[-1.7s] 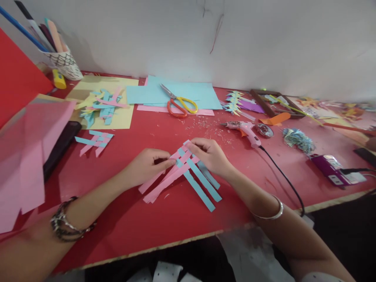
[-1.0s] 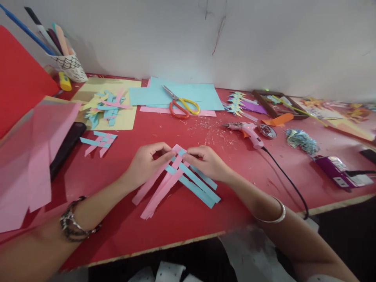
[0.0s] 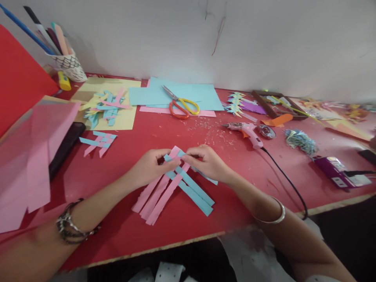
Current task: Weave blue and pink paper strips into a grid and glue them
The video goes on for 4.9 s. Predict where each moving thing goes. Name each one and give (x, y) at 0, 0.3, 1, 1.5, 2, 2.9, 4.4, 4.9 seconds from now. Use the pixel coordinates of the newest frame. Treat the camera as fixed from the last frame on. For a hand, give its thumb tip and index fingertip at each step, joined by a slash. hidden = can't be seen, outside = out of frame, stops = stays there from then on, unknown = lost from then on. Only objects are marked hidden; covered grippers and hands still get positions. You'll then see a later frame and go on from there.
woven pink and blue paper strips: (176, 173) (175, 174) (171, 170) (170, 169) (170, 167) stops
left hand: (181, 160)/(175, 167) (181, 161)/(175, 167) (180, 159)/(168, 166) (179, 158)/(167, 165) (179, 156)/(171, 162) (178, 153)/(173, 158) (177, 160)/(162, 167) (176, 158)/(171, 163)
right hand: (181, 157)/(191, 168) (182, 158)/(189, 166) (184, 158)/(196, 167) (184, 158)/(197, 166) (186, 157)/(195, 166) (193, 148)/(193, 149) (181, 157)/(182, 163) (184, 153)/(185, 160)

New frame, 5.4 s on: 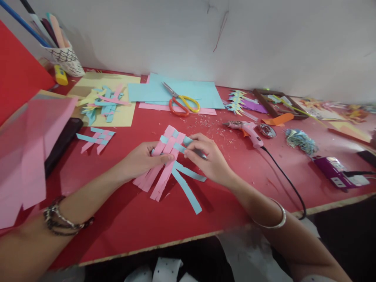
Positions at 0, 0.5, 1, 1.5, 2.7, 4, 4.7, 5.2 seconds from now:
woven pink and blue paper strips: (169, 163) (169, 163) (169, 164) (170, 163) (170, 164) (170, 169) (179, 167) (177, 169)
left hand: (175, 156)/(173, 158) (175, 157)/(172, 159) (175, 158)/(171, 160) (171, 147)/(167, 159) (175, 154)/(171, 162) (179, 162)/(164, 173) (177, 164)/(177, 152) (170, 183)/(174, 168)
right hand: (185, 150)/(185, 159) (181, 151)/(181, 159) (185, 149)/(187, 158) (184, 152)/(184, 161) (184, 152)/(186, 162) (181, 155)/(185, 156) (186, 152)/(198, 159) (181, 152)/(182, 147)

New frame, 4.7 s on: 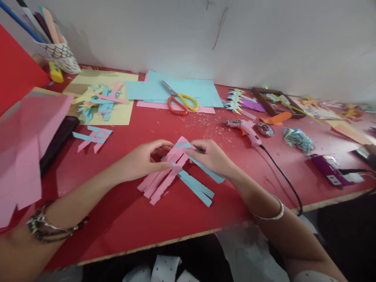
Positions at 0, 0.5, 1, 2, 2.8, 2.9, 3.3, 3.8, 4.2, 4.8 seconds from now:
left hand: (176, 163)/(176, 151) (169, 181)/(173, 167) (163, 227)/(176, 194) stops
right hand: (185, 151)/(197, 158) (180, 151)/(181, 145) (184, 180)/(182, 172) (187, 178)/(177, 170) (185, 187)/(184, 181) (186, 188)/(183, 180) (189, 188)/(184, 182) (184, 182)/(177, 182) (180, 183)/(176, 176) (196, 195)/(191, 186)

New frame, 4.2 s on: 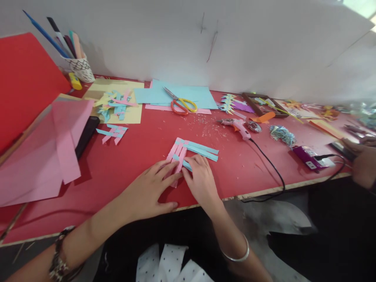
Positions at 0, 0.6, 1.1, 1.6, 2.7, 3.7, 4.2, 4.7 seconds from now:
right hand: (186, 167)/(182, 162) (199, 177)/(195, 171) (192, 169)/(190, 170) (196, 166)/(190, 164) (192, 160)/(194, 168) (186, 155)/(192, 163) (186, 154)/(191, 161) (187, 152)/(192, 160)

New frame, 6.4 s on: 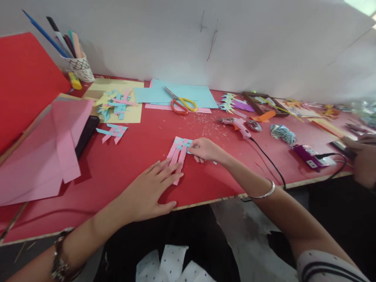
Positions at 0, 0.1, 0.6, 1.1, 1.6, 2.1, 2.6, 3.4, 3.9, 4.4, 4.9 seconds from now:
left hand: (174, 200)/(182, 174) (174, 201)/(182, 174) (173, 200)/(182, 175) (172, 199)/(182, 176) (175, 195)/(182, 171) (181, 157)/(182, 142) (180, 158)/(180, 143) (189, 146)/(188, 141) (189, 143)/(187, 141) (187, 139)/(182, 142) (180, 135)/(176, 142)
right hand: (190, 151)/(193, 156) (191, 151)/(193, 156) (186, 152)/(186, 146) (185, 150)/(181, 147) (185, 150)/(181, 148) (186, 150)/(181, 146) (222, 117)/(217, 121) (243, 139)/(244, 136) (242, 134)/(243, 134) (242, 133)/(242, 133) (243, 129)/(242, 127)

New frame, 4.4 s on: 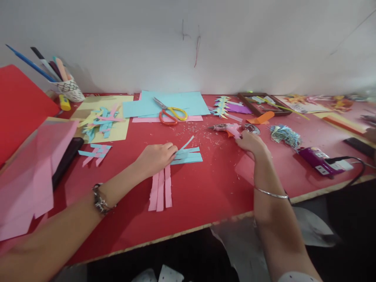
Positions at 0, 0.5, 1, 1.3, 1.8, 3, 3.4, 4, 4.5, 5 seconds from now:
pink hot glue gun: (233, 130) (235, 127) (232, 123) (220, 127) (197, 144) (202, 145) (210, 146) (224, 146) (240, 140) (231, 139)
left hand: (173, 154)/(170, 156) (165, 151)/(162, 157) (160, 151)/(162, 159) stops
right hand: (237, 140)/(238, 139) (237, 136)/(237, 133) (228, 132)/(231, 134) (214, 139)/(223, 137) (199, 156)/(203, 146) (206, 155)/(207, 148) (215, 155)/(215, 148) (228, 157)/(228, 151) (239, 150)/(242, 146) (184, 140)/(186, 126)

